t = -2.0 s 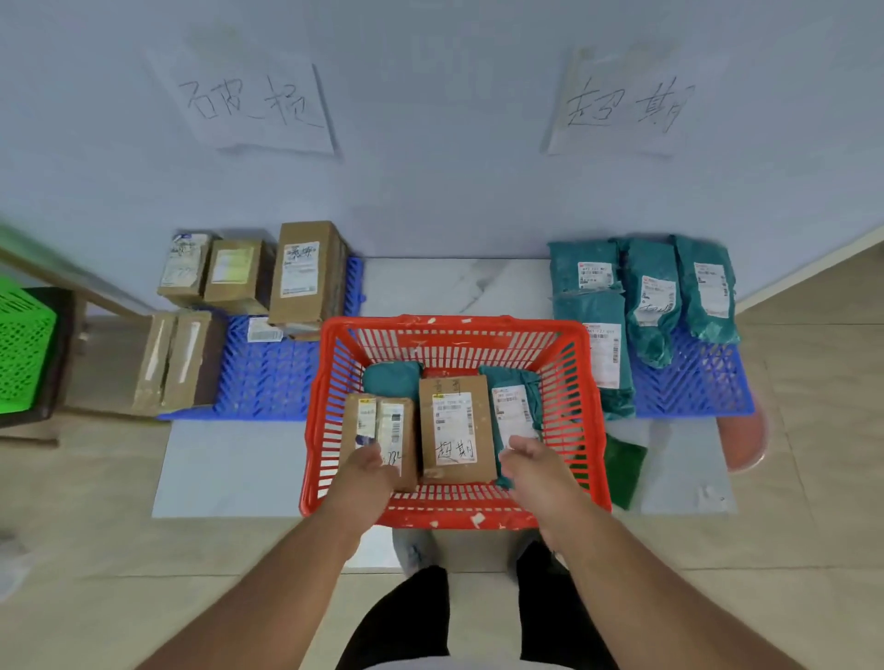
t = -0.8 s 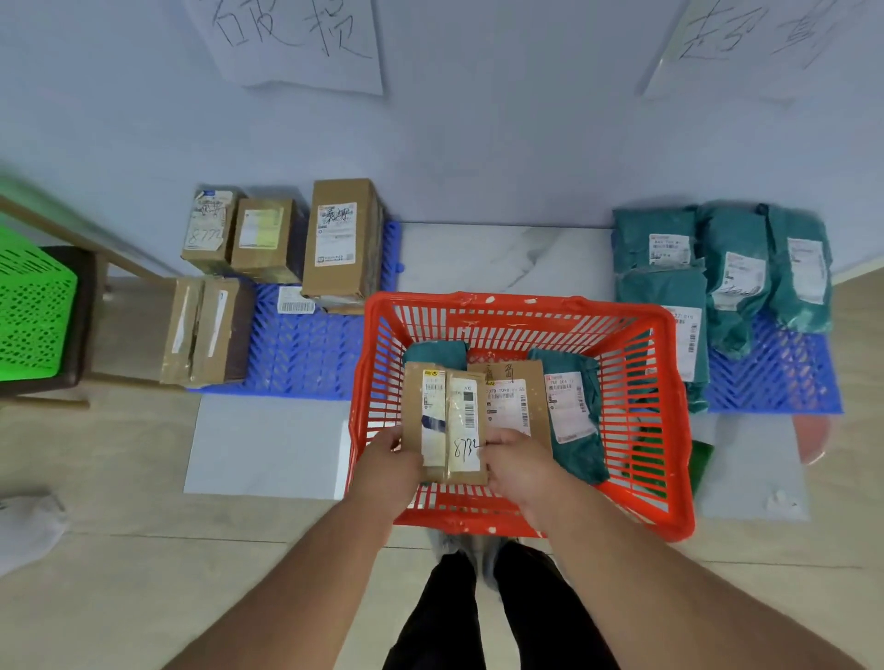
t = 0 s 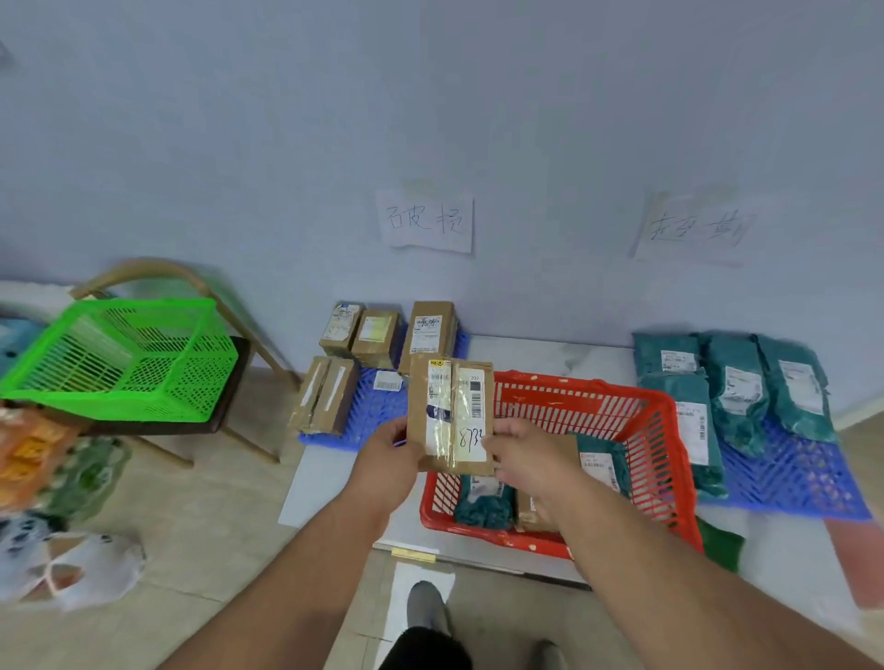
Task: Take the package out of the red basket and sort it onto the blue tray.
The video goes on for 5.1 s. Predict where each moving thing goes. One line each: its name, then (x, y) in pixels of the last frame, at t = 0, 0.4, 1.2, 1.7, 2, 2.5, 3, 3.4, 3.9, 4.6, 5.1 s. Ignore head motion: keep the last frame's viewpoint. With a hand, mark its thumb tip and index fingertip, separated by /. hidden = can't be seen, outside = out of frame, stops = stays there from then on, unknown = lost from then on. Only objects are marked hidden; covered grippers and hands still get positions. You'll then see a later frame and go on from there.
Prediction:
small taped cardboard box: (450, 414) (374, 402) (362, 412) stops
flat cardboard box with handwritten white label: (550, 483) (550, 483) (550, 483) (550, 483) (550, 483) (545, 481) (546, 429) (399, 368) (399, 407) (410, 409) (411, 410)
left hand: (420, 447)/(431, 428) (335, 419)/(347, 406) (336, 423)/(345, 420) (419, 427)/(427, 419) (494, 462)/(494, 453) (525, 491)/(529, 487) (505, 428)/(518, 418) (352, 380)/(368, 366) (366, 418)/(378, 410) (385, 436)/(397, 425) (405, 382)/(408, 378)
right hand: (486, 441)/(476, 433) (384, 415)/(374, 413) (365, 420)/(361, 414) (475, 426)/(478, 430) (577, 471)/(574, 464) (574, 499)/(566, 500) (576, 451)/(572, 449) (425, 380)/(422, 387) (404, 417)/(407, 422) (408, 412)/(428, 419) (484, 409)/(487, 416)

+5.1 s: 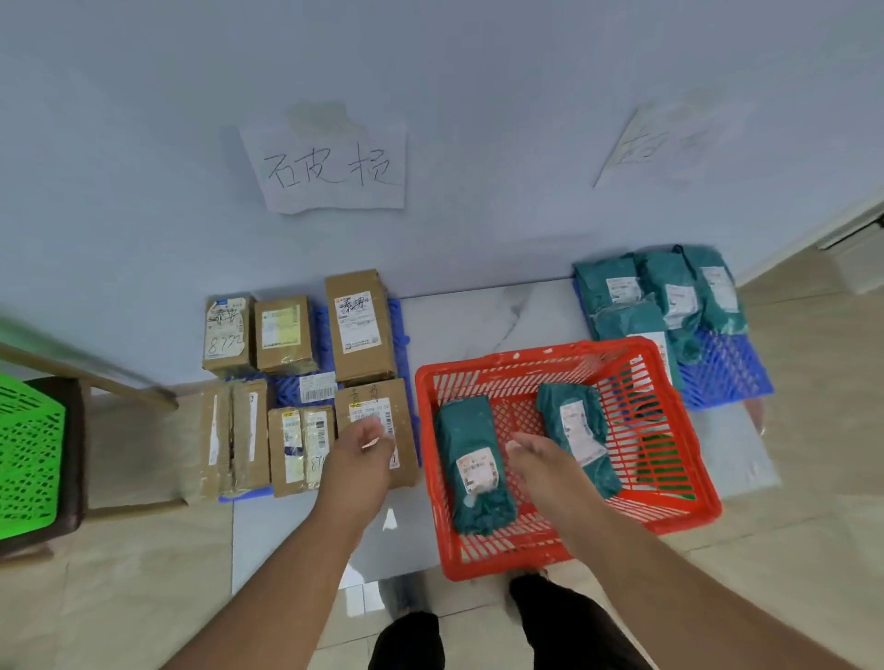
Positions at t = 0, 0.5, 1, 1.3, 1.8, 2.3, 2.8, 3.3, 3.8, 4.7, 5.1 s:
teal mailer bag: (577, 435) (577, 435) (580, 435) (573, 440) (615, 421) (769, 384) (758, 364) (705, 355) (705, 363) stops
teal mailer bag with crumpled end: (474, 463) (474, 463) (474, 463) (474, 463) (474, 463) (474, 463) (474, 463) (474, 463) (474, 463) (478, 464) (504, 454)
left hand: (389, 432)/(385, 418) (547, 460)/(547, 457) (571, 452)/(558, 436) (576, 463)/(568, 441) (616, 447)/(611, 424) (786, 423)/(759, 379) (786, 384)/(757, 362) (736, 379)/(725, 363) (710, 405)/(683, 371) (478, 473)/(463, 470) (510, 467)/(503, 455)
right hand: (509, 442)/(504, 441) (629, 450)/(624, 464) (601, 450)/(603, 455) (587, 446)/(591, 444) (635, 442)/(629, 441) (807, 414)/(807, 422) (794, 378)/(782, 368) (741, 371)/(727, 365) (775, 365)/(759, 359) (497, 473)/(486, 471) (523, 469)/(508, 462)

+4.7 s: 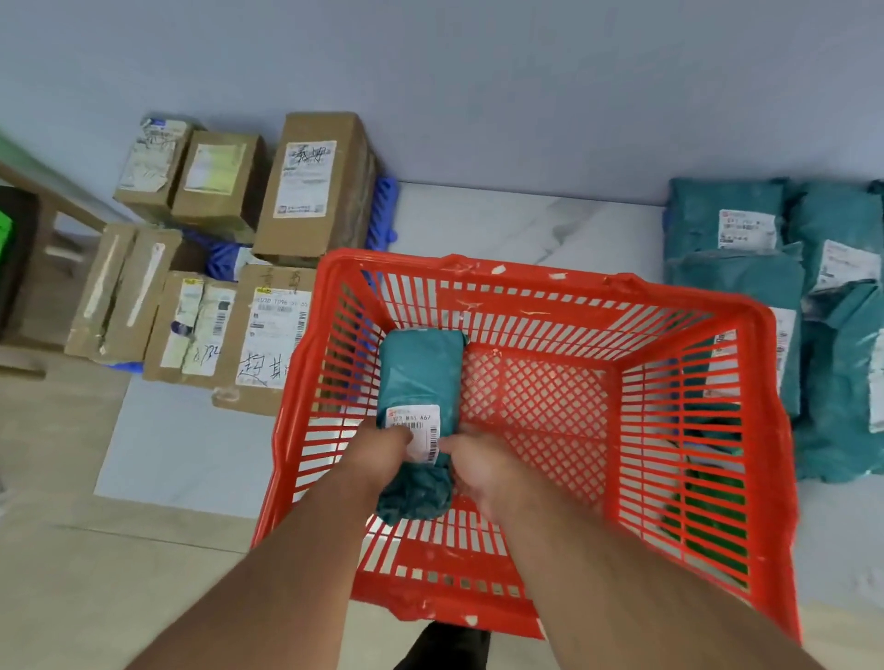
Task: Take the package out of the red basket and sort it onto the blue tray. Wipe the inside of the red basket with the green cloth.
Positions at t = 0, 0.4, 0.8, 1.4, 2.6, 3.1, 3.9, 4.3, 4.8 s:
teal mailer bag with crumpled end: (417, 421) (432, 418) (616, 444) outside outside outside stops
left hand: (407, 433)/(396, 423) (424, 441)/(427, 419) (669, 519)/(662, 439) outside outside (879, 420)/(823, 361) (303, 475)/(260, 451) (315, 458)/(318, 466) (221, 477)/(257, 479)
right hand: (436, 442)/(431, 434) (455, 450)/(441, 432) (646, 484)/(598, 440) outside outside outside (799, 519)/(786, 525) (777, 522)/(744, 504) outside/(872, 550)

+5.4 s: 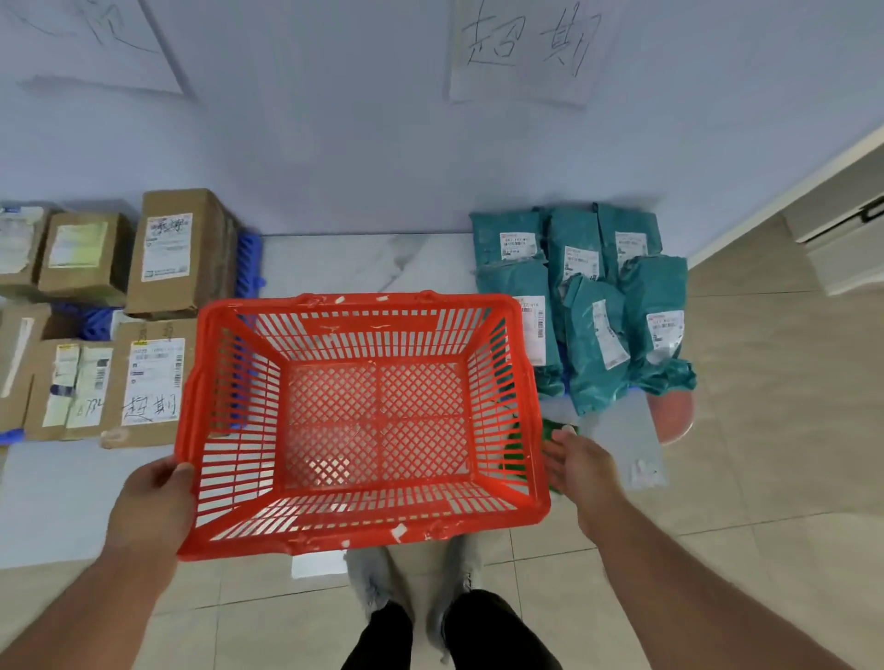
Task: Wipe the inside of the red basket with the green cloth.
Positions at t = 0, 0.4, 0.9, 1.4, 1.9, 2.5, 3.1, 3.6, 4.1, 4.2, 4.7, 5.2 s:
green cloth: (539, 449) (553, 440) (602, 451) (542, 398) (401, 321) (359, 300) (351, 304) (325, 293) (397, 407) (403, 399) (295, 349) (297, 342)
left hand: (193, 454)/(188, 462) (331, 448)/(334, 415) (334, 467)/(328, 443) (227, 442)/(229, 412) (246, 342)/(246, 294) (270, 334)/(266, 281) (279, 344)/(268, 284) (273, 344)/(268, 284) (269, 335)/(268, 280) (267, 337)/(273, 283) (264, 351)/(274, 291) (262, 349)/(274, 292)
right hand: (557, 441)/(542, 450) (542, 467)/(550, 451) (613, 455)/(616, 461) (595, 361)/(516, 359) (388, 313)/(380, 331) (331, 324)/(347, 273) (326, 333)/(336, 275) (292, 328)/(294, 277) (416, 385)/(420, 386) (424, 375)/(422, 381) (296, 328)/(292, 328) (316, 321)/(308, 315)

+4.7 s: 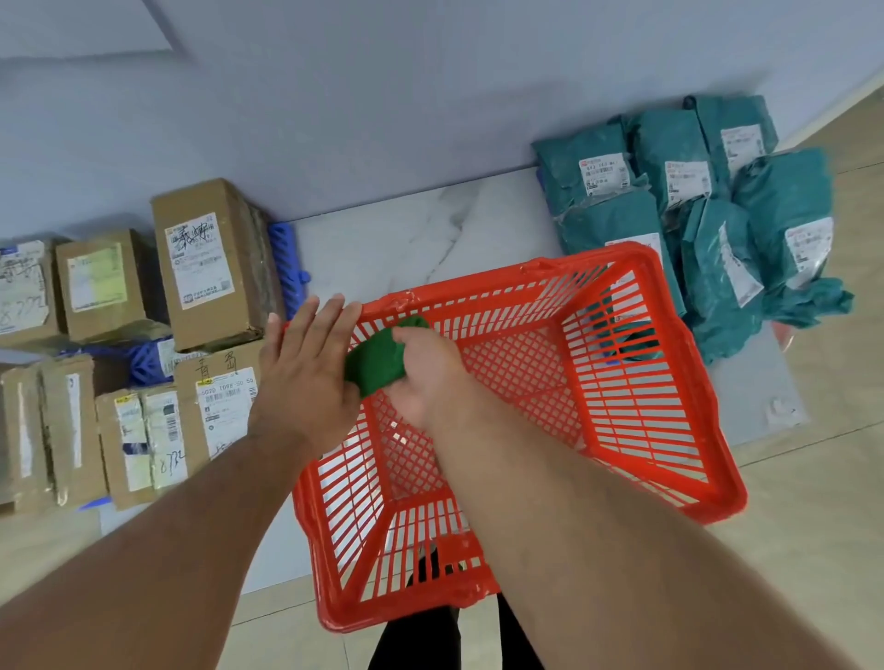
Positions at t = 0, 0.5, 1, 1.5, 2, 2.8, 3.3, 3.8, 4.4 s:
red plastic basket: (504, 428) (501, 432) (484, 437) (499, 454) (512, 442) (502, 431) (493, 424) (496, 418) (498, 416)
green cloth: (383, 358) (388, 352) (556, 355) (593, 524) (509, 589) (548, 569) (575, 427) (440, 522) (446, 521)
left hand: (354, 372)/(350, 297) (352, 370)/(350, 299) (343, 379)/(341, 298) outside/(434, 601) outside/(419, 590) outside/(423, 580) (450, 613)/(436, 572) (442, 595)/(417, 572) (444, 595)/(416, 564)
right hand: (383, 336)/(374, 335) (409, 324)/(397, 319) (589, 350)/(560, 327) (638, 606)/(601, 559) (533, 654)/(493, 572) (602, 613)/(562, 537) (620, 459)/(580, 426) (457, 550)/(459, 546) (469, 547)/(474, 549)

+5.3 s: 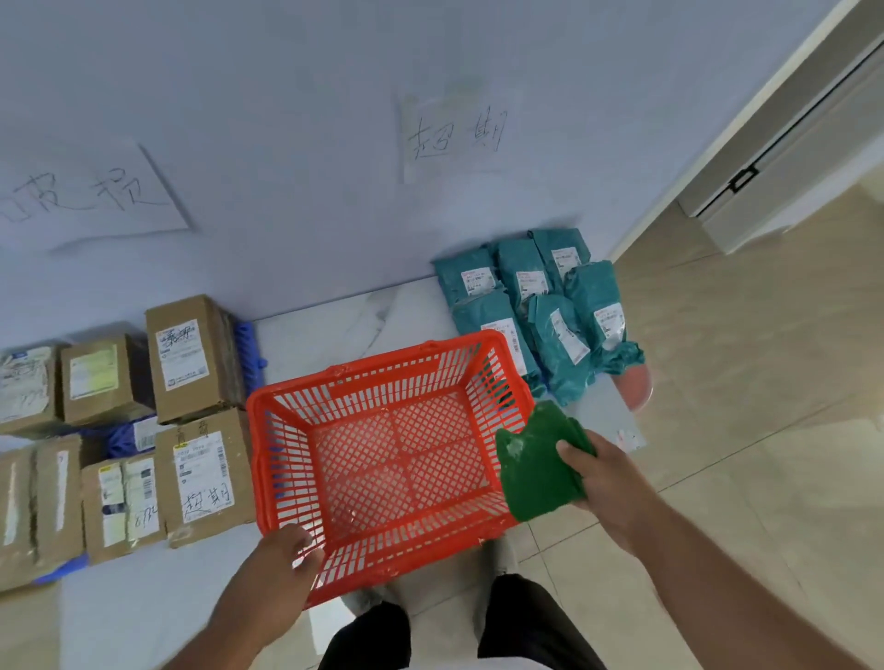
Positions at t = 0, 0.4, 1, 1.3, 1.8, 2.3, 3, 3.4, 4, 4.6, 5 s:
red plastic basket: (394, 463) (394, 463) (394, 463) (394, 463) (394, 467) (400, 459) (406, 458) (411, 456) (299, 589) outside outside
green cloth: (541, 460) (602, 440) (558, 441) (558, 441) (550, 449) (568, 440) (549, 423) (574, 401) (512, 408) outside outside
left hand: (319, 547)/(311, 542) (338, 537)/(333, 553) (324, 523)/(298, 521) (295, 517)/(250, 524) (279, 517)/(239, 523) (303, 538)/(275, 536) (278, 502)/(281, 519) (224, 523)/(254, 534) outside unknown
right hand: (557, 446)/(549, 436) (613, 436)/(611, 427) (573, 435)/(571, 436) (561, 423)/(559, 419) (550, 451)/(565, 457) (558, 429)/(567, 432) (532, 399)/(525, 412) (558, 398)/(561, 396) (514, 374)/(489, 416) outside outside

